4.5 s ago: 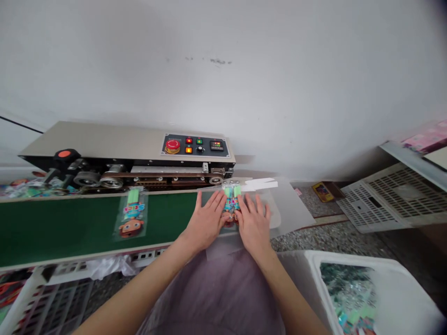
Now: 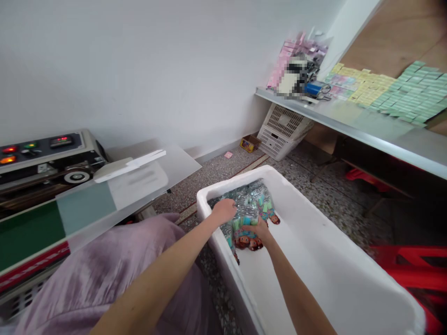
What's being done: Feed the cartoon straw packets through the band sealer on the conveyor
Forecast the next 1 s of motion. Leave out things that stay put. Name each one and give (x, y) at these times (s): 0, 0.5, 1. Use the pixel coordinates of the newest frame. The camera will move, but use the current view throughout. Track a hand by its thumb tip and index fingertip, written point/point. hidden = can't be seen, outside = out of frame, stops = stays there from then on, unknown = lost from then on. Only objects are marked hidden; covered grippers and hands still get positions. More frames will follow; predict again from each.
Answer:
bunch of cartoon straw packets: (247, 228) (261, 214) (203, 186)
left hand: (238, 212)/(234, 208) (249, 224)/(244, 197) (201, 202)/(199, 177)
right hand: (244, 225)/(248, 216) (264, 213)/(264, 206) (199, 193)/(206, 173)

